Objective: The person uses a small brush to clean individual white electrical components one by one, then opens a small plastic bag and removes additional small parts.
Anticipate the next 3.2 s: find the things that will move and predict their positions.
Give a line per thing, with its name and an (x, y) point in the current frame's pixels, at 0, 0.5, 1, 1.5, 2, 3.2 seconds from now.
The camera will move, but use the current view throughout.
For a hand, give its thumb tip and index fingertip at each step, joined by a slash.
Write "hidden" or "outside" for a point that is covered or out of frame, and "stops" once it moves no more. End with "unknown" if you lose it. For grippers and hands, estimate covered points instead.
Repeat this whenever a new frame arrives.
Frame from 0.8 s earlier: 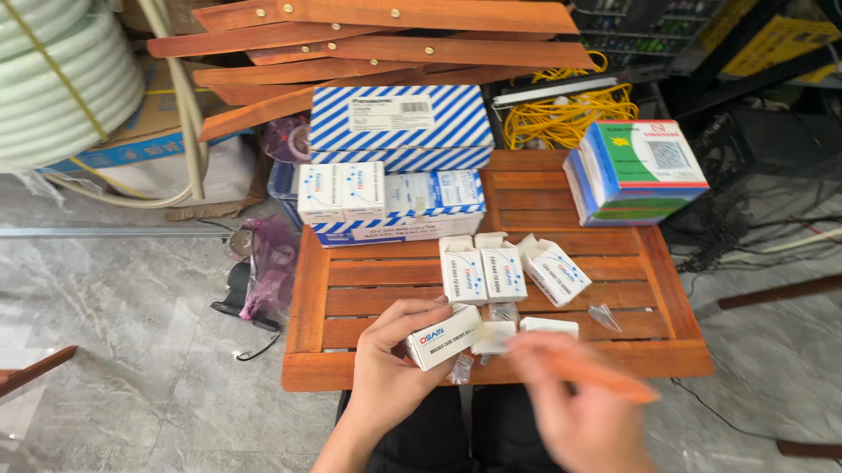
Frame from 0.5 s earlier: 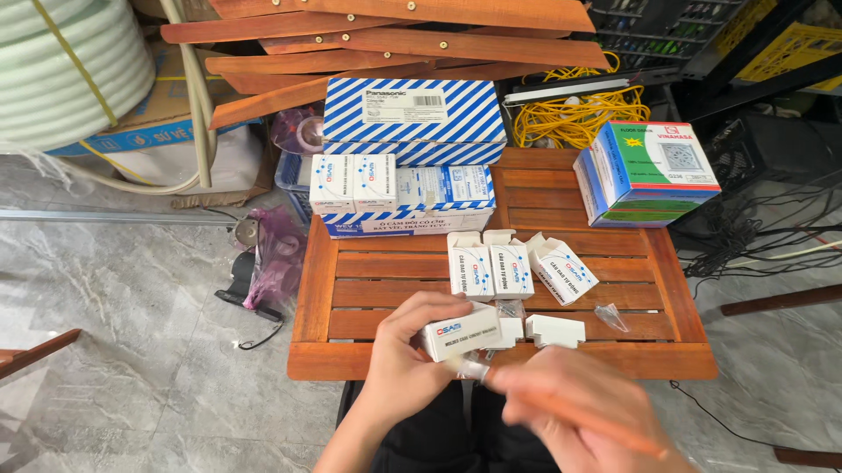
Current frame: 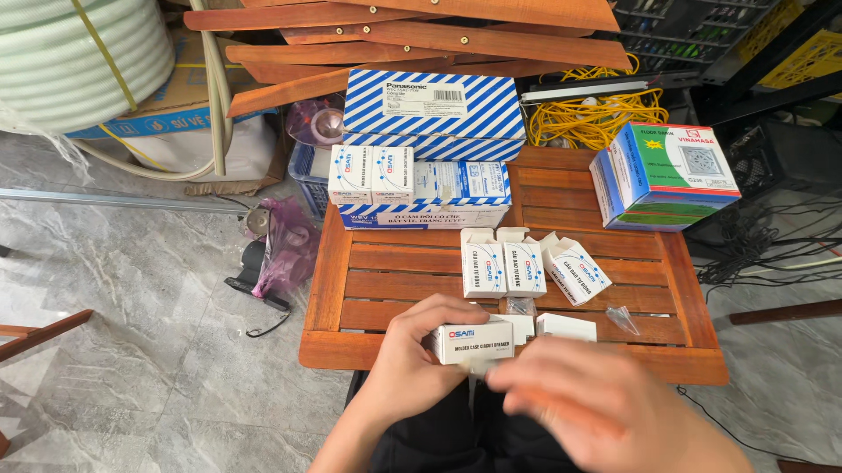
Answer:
small white OSAIS circuit breaker box: (475, 343) (468, 339) (442, 322) (453, 332) (462, 334) (462, 350)
small brush with orange handle: (550, 403) (593, 360) (621, 364) (587, 405) (587, 378) (536, 436)
left hand: (477, 360)/(487, 323) (473, 356)/(480, 317) (439, 306)/(431, 310) (445, 303)/(466, 304) (452, 301)/(477, 312) (450, 318)/(490, 314)
right hand: (516, 404)/(490, 382) (554, 359)/(536, 344) (574, 359)/(564, 342) (541, 372)/(536, 363) (544, 350)/(538, 341) (490, 432)/(479, 414)

